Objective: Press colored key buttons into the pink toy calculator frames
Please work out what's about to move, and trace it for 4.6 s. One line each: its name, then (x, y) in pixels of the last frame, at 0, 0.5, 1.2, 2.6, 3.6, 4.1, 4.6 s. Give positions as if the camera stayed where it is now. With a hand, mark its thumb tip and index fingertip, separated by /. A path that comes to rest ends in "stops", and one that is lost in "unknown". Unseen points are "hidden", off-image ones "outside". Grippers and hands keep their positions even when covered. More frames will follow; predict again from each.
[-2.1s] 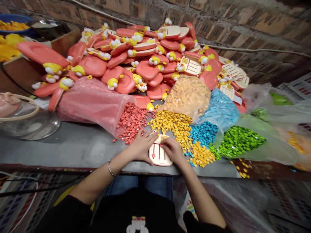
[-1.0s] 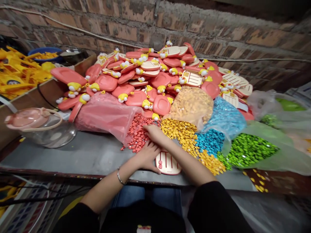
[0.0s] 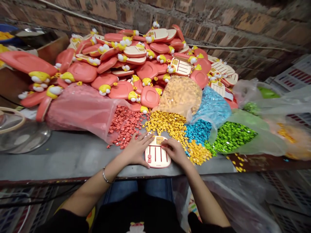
red key button: (161, 144) (150, 154) stops
red key button: hidden hidden (147, 119) (151, 149) stops
yellow key button: hidden hidden hidden hidden hidden (161, 129) (167, 141)
left hand: (152, 166)/(155, 138) (152, 166)/(155, 137) (152, 165)/(155, 137) (151, 166)/(155, 138) outside (227, 231)/(238, 230) (153, 168)/(157, 141)
right hand: (162, 146)/(160, 146) (154, 144)/(153, 143) (149, 121)/(145, 120) (152, 148)/(150, 150) (156, 131)/(157, 129) (161, 128)/(158, 128) (168, 142)/(165, 143)

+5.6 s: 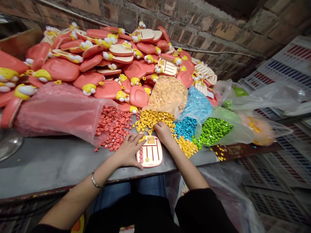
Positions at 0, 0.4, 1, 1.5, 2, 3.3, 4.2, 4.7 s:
yellow key button: (155, 127) (156, 139) (154, 146) (148, 157) stops
yellow key button: hidden hidden hidden (158, 132) (158, 136) (147, 153) stops
yellow key button: hidden hidden hidden hidden hidden (160, 129) (156, 139) (157, 141)
right hand: (156, 128)/(153, 129) (157, 140)/(157, 142) (154, 146)/(152, 148) (157, 134)/(155, 134) (159, 136)/(157, 134) (159, 131)/(158, 130) (158, 140)/(155, 142) (157, 139)/(155, 140)

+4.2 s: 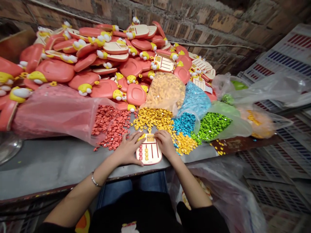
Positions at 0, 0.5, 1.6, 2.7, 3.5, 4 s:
yellow key button: (155, 137) (156, 138) (146, 147) stops
blue key button: hidden hidden (174, 131) (156, 136) (157, 140) (157, 138)
left hand: (144, 167)/(146, 139) (143, 166)/(146, 139) (143, 165)/(146, 139) (142, 165)/(148, 146) stops
right hand: (156, 137)/(153, 139) (156, 136)/(154, 137) (174, 131)/(171, 130) (157, 137)/(153, 138) (158, 142)/(154, 143) (157, 139)/(154, 140)

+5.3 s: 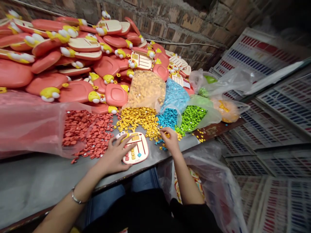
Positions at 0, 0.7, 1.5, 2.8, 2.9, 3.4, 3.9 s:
blue key button: hidden (164, 127) (141, 136) (138, 153) stops
blue key button: hidden hidden hidden hidden (163, 128) (149, 130) (141, 141)
left hand: (128, 162)/(136, 144) (131, 165)/(139, 154) (132, 163)/(139, 155) (130, 164)/(137, 152) (130, 164)/(137, 152) (130, 164)/(137, 152) (130, 164)/(136, 145)
right hand: (160, 132)/(157, 133) (166, 129)/(161, 127) (141, 138)/(140, 141) (165, 129)/(160, 128) (164, 129)/(160, 128) (149, 131)/(149, 132) (141, 141)/(139, 142)

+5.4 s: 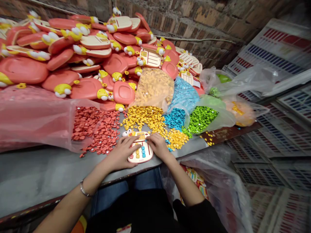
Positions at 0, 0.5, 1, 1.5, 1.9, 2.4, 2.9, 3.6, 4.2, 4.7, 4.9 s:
blue key button: (146, 139) (142, 145) stops
green key button: hidden hidden (194, 124) (147, 135) (148, 145) (148, 145) (149, 146) (149, 153) stops
green key button: hidden hidden hidden hidden hidden (187, 131) (147, 141) (148, 148) stops
green key button: hidden hidden hidden hidden hidden hidden hidden (189, 126) (146, 136) (148, 145) (148, 145)
right hand: (147, 141)/(143, 141) (187, 129)/(184, 126) (194, 125)/(191, 123) (145, 134)/(145, 135) (189, 124)/(187, 126) (183, 126)/(180, 124) (147, 142)/(145, 144) (189, 128)/(186, 126) (150, 134)/(147, 136) (187, 126)/(184, 127) (191, 128)/(188, 128)

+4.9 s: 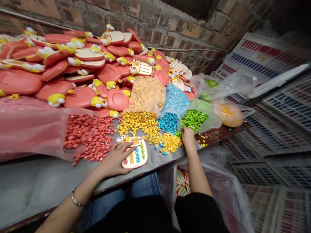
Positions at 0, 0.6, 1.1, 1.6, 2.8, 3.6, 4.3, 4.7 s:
green key button: (183, 130) (159, 132) (141, 142) (142, 149) stops
light orange key button: hidden hidden hidden hidden (162, 133) (143, 138) (137, 135) (134, 134)
right hand: (184, 131)/(181, 131) (160, 134)/(159, 133) (141, 146)/(139, 145) (161, 133)/(161, 135) (161, 134)/(161, 136) (144, 139)/(143, 142) (140, 138)/(139, 140) (141, 138)/(139, 137)

